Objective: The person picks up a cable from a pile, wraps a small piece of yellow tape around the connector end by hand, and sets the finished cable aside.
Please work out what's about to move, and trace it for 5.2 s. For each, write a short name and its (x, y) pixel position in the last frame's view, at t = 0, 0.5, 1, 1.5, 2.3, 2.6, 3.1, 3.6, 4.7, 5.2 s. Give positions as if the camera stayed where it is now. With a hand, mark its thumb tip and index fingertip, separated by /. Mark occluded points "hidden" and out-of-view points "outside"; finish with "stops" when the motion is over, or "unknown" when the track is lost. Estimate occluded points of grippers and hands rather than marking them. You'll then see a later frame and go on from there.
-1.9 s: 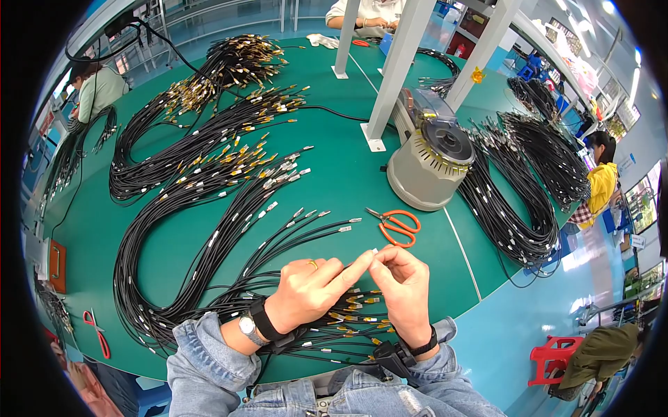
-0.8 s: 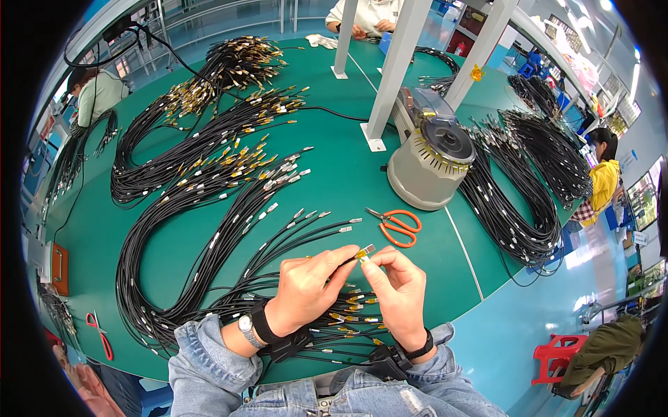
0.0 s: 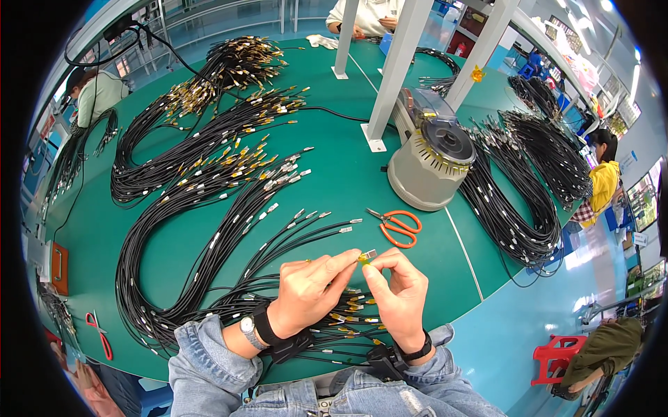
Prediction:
left hand: (349, 266)/(356, 252) (351, 265)/(352, 251) (350, 262)/(352, 252) (351, 268)/(354, 257) (351, 268)/(355, 254) (350, 265)/(348, 260) (350, 265)/(347, 260) (349, 265)/(345, 264) (349, 258)/(354, 281) (348, 264)/(343, 294)
right hand: (365, 272)/(369, 269) (362, 267)/(360, 265) (367, 260)/(366, 255) (363, 269)/(366, 267) (364, 268)/(367, 265) (360, 267)/(362, 262) (360, 270)/(364, 257) (363, 266)/(363, 264) (361, 261)/(361, 256) (359, 265)/(352, 266)

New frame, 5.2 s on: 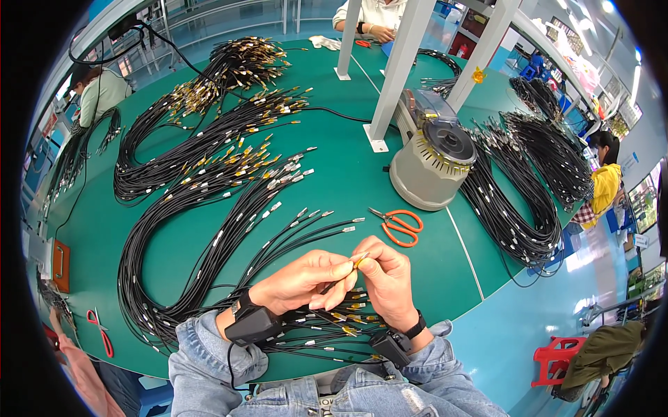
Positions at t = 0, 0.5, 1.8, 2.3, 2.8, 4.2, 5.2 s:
black cable with metal connector: (338, 223) (338, 223) (342, 218) (361, 243) (363, 255) (368, 250) (359, 251)
small piece of yellow tape: (357, 265) (365, 262) (375, 285) hidden hidden hidden hidden
small piece of yellow tape: hidden hidden (469, 182) (389, 253) (377, 249) (372, 248) (365, 245)
left hand: (351, 261)/(345, 291) (359, 267)/(359, 290) (315, 233)/(310, 227) (364, 250)/(366, 241) (365, 260)/(367, 251) (357, 261)/(373, 240) (357, 257)/(359, 243)
right hand: (361, 263)/(354, 264) (376, 258)/(365, 260) (472, 180)/(467, 180) (389, 260)/(390, 260) (381, 259)/(382, 257) (377, 259)/(376, 251) (373, 256)/(373, 253)

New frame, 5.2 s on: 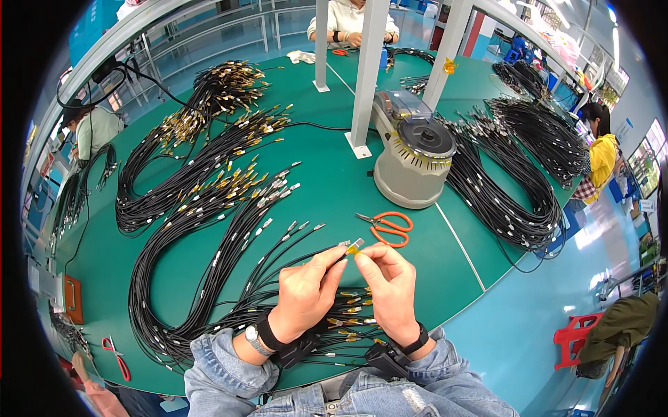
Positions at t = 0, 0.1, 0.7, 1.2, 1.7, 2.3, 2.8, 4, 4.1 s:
black cable with metal connector: (342, 256) (342, 256) (344, 260) (345, 261) (341, 274) (352, 273) (349, 288) hidden hidden
black cable with metal connector: (326, 249) (326, 249) (326, 249) (326, 249) (326, 249) (326, 249) (332, 255) (335, 259) (335, 260)
small piece of yellow tape: (352, 250) (352, 250) (352, 256) (353, 255) (348, 268) (359, 270) (369, 290) hidden hidden
left hand: (343, 263)/(341, 248) (342, 263)/(342, 251) (341, 262)/(344, 268) (336, 256)/(343, 279) (339, 265)/(339, 293) (349, 274)/(348, 288) (328, 257)/(324, 250) (344, 262)/(340, 254) (344, 262)/(340, 255)
right hand: (358, 260)/(358, 257) (358, 261)/(358, 258) (356, 261)/(356, 260) (356, 264)/(354, 261) (349, 268)/(347, 265) (376, 241)/(367, 249) (458, 160)/(452, 165) (352, 262)/(355, 261) (352, 261)/(355, 260)

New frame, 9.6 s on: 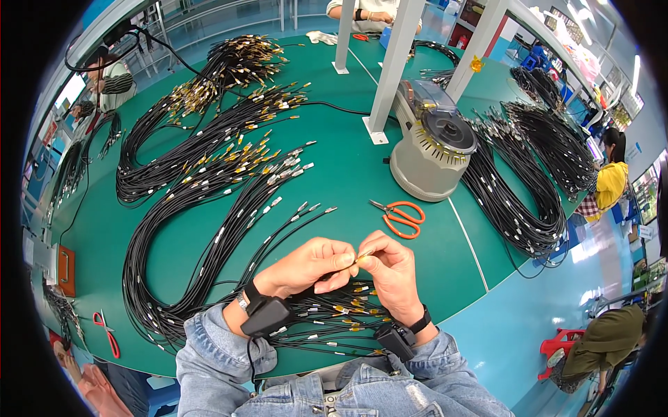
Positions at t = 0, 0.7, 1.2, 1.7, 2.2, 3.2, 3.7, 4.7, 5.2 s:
small piece of yellow tape: (360, 259) (368, 269) (368, 269) (368, 269) (368, 269) (368, 269) (368, 269) hidden hidden
small piece of yellow tape: hidden hidden hidden hidden hidden (469, 150) (353, 227) (348, 226) (347, 227)
left hand: (353, 254)/(353, 274) (328, 231)/(327, 223) (309, 222)/(303, 218) (338, 226)/(335, 221) (332, 226)/(331, 220) (334, 226)/(330, 219) (333, 232)/(331, 229) (336, 234)/(329, 239) (335, 234)/(333, 235)
right hand: (360, 260)/(359, 252) (479, 160)/(471, 165) (472, 160)/(467, 167) (398, 212)/(392, 222) (475, 151)/(466, 162) (472, 154)/(467, 157) (356, 233)/(354, 231) (352, 234)/(352, 231) (350, 234)/(350, 234)

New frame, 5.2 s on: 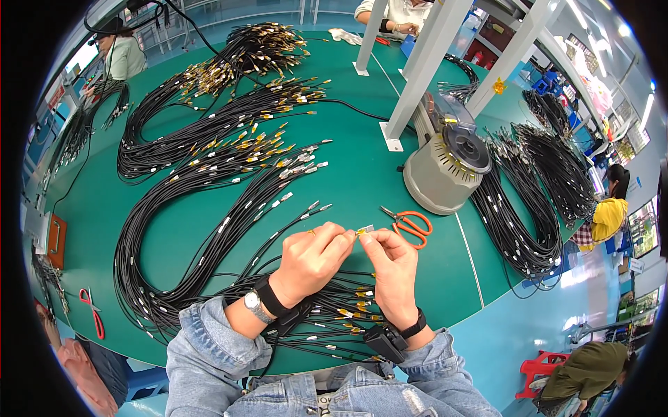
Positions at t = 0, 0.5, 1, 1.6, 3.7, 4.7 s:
left hand: (348, 238)/(347, 239) (344, 244)/(356, 235) (345, 239)/(354, 225) (352, 239)/(350, 231) (347, 242)/(350, 240) (351, 240)/(356, 226)

